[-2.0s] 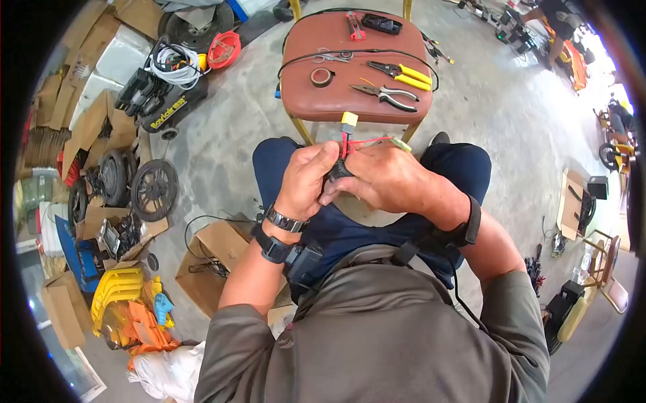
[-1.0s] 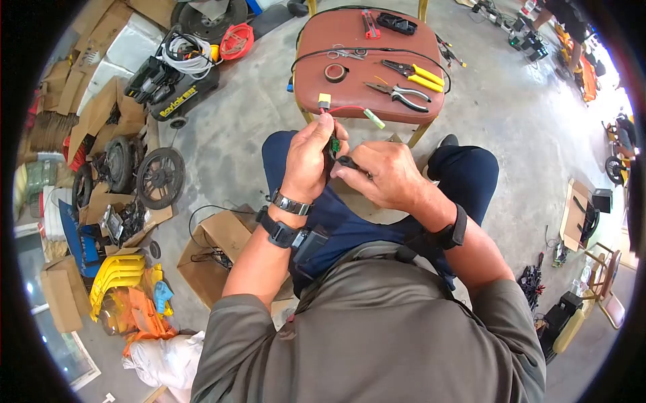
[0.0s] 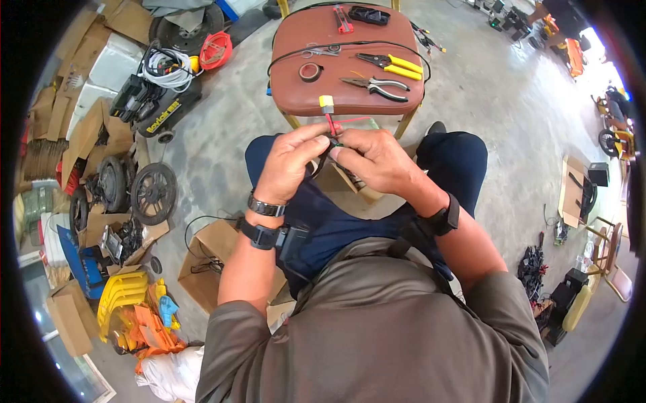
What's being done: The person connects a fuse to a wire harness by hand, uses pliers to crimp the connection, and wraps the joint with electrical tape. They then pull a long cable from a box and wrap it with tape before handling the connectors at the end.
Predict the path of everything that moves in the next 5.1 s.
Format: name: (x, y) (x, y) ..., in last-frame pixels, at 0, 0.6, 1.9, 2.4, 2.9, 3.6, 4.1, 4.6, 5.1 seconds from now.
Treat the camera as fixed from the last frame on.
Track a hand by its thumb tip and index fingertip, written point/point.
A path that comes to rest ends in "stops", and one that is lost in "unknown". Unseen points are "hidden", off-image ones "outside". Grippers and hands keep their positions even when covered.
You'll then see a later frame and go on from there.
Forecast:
black wire harness with fuse holder and yellow connector: (329, 149) (335, 137) (312, 124) (344, 47) (349, 50) (344, 51) (343, 50) (345, 50) (349, 51)
small green blade fuse: (334, 143) (341, 142) (355, 149) (369, 29) (361, 45) (353, 49) stops
left hand: (324, 137)/(338, 126) (334, 139)/(337, 125) (303, 108)/(314, 99) (337, 38)/(342, 36) (343, 49)/(348, 41) (340, 51)/(345, 42) (337, 53)/(343, 41) (341, 52)/(345, 41) (346, 56)/(348, 45)
right hand: (339, 153)/(350, 158) (341, 152)/(359, 156) (365, 149)/(351, 153) (378, 30)/(373, 28) (365, 48)/(362, 45) (358, 52)/(354, 50) (358, 50)/(355, 46) (358, 51)/(356, 47) (356, 55)/(358, 50)

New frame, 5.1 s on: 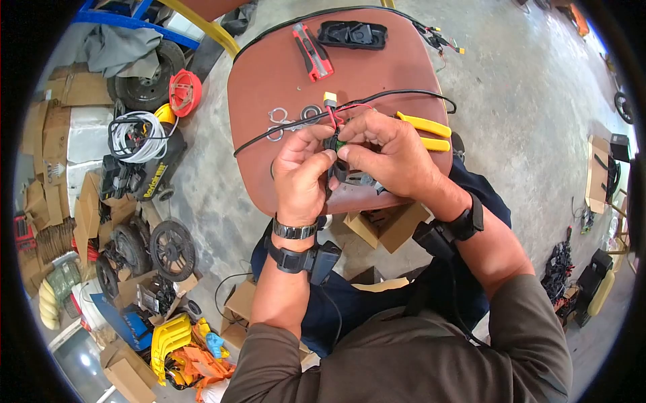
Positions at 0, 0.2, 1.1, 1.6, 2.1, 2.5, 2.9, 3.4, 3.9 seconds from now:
black wire harness with fuse holder and yellow connector: (332, 144) (332, 143) (339, 144) (333, 144) (333, 146) (334, 146) (333, 153) (334, 158) (308, 134)
small green blade fuse: (340, 145) (340, 146) (341, 149) (341, 150) (341, 152) (338, 153) (340, 158) (342, 161) (311, 134)
left hand: (329, 153)/(329, 130) (330, 152)/(332, 128) (336, 159)/(337, 120) (336, 161)/(326, 116) (349, 149)/(328, 109) (349, 162)/(338, 143) (347, 163)/(337, 144) (348, 167)/(335, 150) (321, 143)/(318, 124)
right hand: (345, 153)/(347, 141) (343, 154)/(349, 142) (350, 153)/(351, 131) (347, 149)/(349, 142) (349, 148)/(339, 121) (346, 153)/(338, 127) (350, 160)/(335, 137) (349, 163)/(337, 146) (362, 142)/(351, 125)

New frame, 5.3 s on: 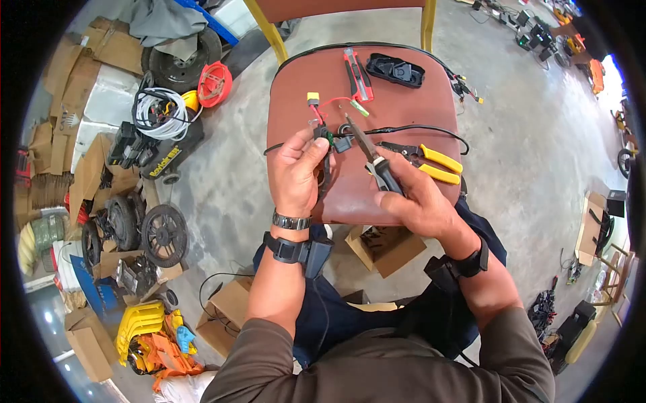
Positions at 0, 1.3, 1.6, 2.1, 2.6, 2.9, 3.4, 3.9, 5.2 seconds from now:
black wire harness with fuse holder and yellow connector: (323, 136) (343, 149) (342, 146) (339, 148) (300, 142) (292, 143) (305, 152) (319, 148) (332, 156)
small green blade fuse: (329, 137) (340, 152) (340, 148) (335, 151) (303, 145) (283, 141) hidden hidden (324, 157)
needle-nose pliers with grey and black handles: (378, 161) (380, 164) (414, 192) (389, 169) (379, 162) (363, 178) (389, 122) (409, 109) (409, 122)
left hand: (321, 141)/(323, 125) (352, 165)/(349, 139) (348, 165)/(348, 138) (343, 158)/(343, 131) (282, 133)/(308, 130) (267, 135)/(306, 134) (280, 136)/(319, 146) (307, 150)/(327, 141) (332, 165)/(339, 143)
right hand: (389, 197)/(374, 152) (392, 180)/(382, 148) (393, 184)/(381, 150) (393, 183)/(379, 151) (386, 183)/(381, 145) (374, 195)/(365, 163) (393, 145)/(394, 114) (407, 126)/(412, 106) (387, 180)/(385, 175)

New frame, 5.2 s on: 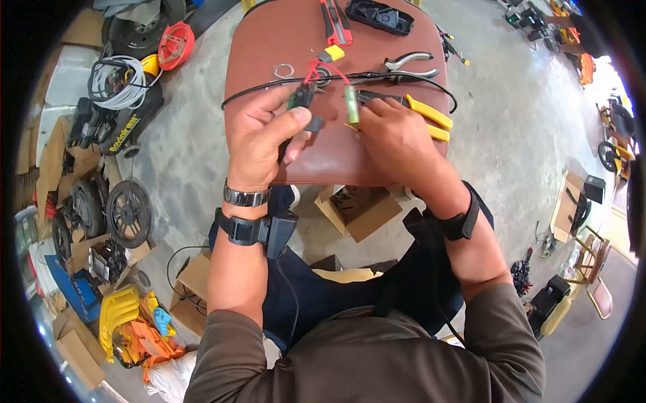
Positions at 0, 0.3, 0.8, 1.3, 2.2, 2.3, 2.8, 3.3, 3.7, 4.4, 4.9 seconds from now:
black wire harness with fuse holder and yellow connector: (303, 99) (276, 119) (215, 170) (221, 160) (233, 163) (222, 162) (220, 277) (317, 316) (324, 313) (339, 324) (339, 294)
small green blade fuse: (293, 101) (268, 121) hidden hidden hidden hidden hidden hidden (330, 326) (339, 328) (372, 286)
left hand: (303, 110)/(312, 85) (278, 136)/(281, 106) (222, 179)/(224, 159) (224, 173)/(223, 145) (250, 174)/(242, 147) (240, 170)/(230, 143) (237, 286)/(215, 267) (331, 327)/(323, 299) (344, 329)/(335, 316) (348, 331)/(346, 317) (270, 304)/(262, 297)
right hand: (369, 132)/(366, 126) (366, 136)/(363, 128) (386, 212)/(377, 202) (349, 120)/(337, 103) (370, 233)/(368, 227) (374, 239)/(369, 232) (329, 326)/(323, 292) (364, 312)/(354, 306) (371, 305)/(361, 303) (371, 325)/(365, 301) (414, 282)/(409, 276)

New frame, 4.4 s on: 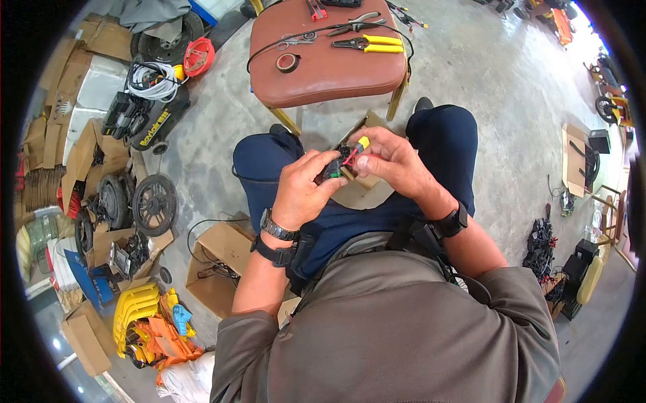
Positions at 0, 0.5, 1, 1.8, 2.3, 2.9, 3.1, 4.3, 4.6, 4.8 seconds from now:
black wire harness with fuse holder and yellow connector: (333, 167) (330, 138) (327, 132) (325, 154) (317, 153) (332, 165) (329, 166) (332, 161) stops
small green blade fuse: (334, 174) (356, 129) hidden hidden (311, 145) (324, 158) (323, 160) (327, 155) (328, 154) (328, 148)
left hand: (344, 182)/(337, 155) (274, 163)/(268, 153) (256, 156)/(248, 149) (315, 168)/(311, 145) (298, 157)/(295, 142) (306, 163)/(309, 153) (305, 163)/(309, 154) (319, 154)/(320, 155) (316, 151)/(320, 155) (314, 150)/(320, 154)
right hand: (361, 161)/(352, 141) (390, 120)/(386, 122) (384, 125)/(382, 143) (366, 145)/(373, 157) (346, 203)/(328, 166) (339, 175)/(339, 170) (338, 174)/(338, 168) (343, 169)/(340, 160) (343, 165)/(343, 170) (340, 158)/(339, 169)

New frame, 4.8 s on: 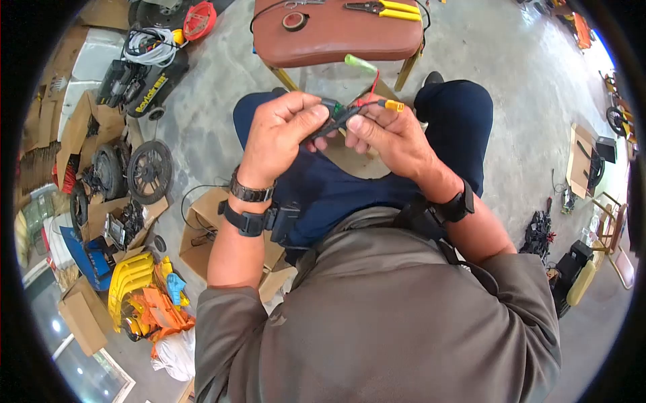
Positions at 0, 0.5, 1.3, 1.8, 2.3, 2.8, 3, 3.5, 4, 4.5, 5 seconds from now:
black wire harness with fuse holder and yellow connector: (338, 119) (341, 120) (356, 101) (334, 59) (366, 31) (395, 43) (394, 52) (369, 49) (348, 47) (346, 45) (349, 37)
left hand: (322, 109)/(328, 114) (327, 113)/(337, 115) (303, 142)/(301, 132) (231, 125)/(228, 125) (201, 102)/(195, 104) (235, 88)/(228, 98) (233, 89)/(227, 100) (231, 92)/(223, 103) (225, 93)/(219, 105) (228, 86)/(219, 98) (261, 90)/(253, 97)
right hand: (351, 119)/(348, 132) (349, 124)/(352, 136) (398, 89)/(389, 95) (404, 26)/(401, 24) (512, 33)/(507, 39) (498, 47)/(493, 54) (499, 47)/(493, 55) (499, 48)/(495, 55) (491, 42)/(489, 51) stops

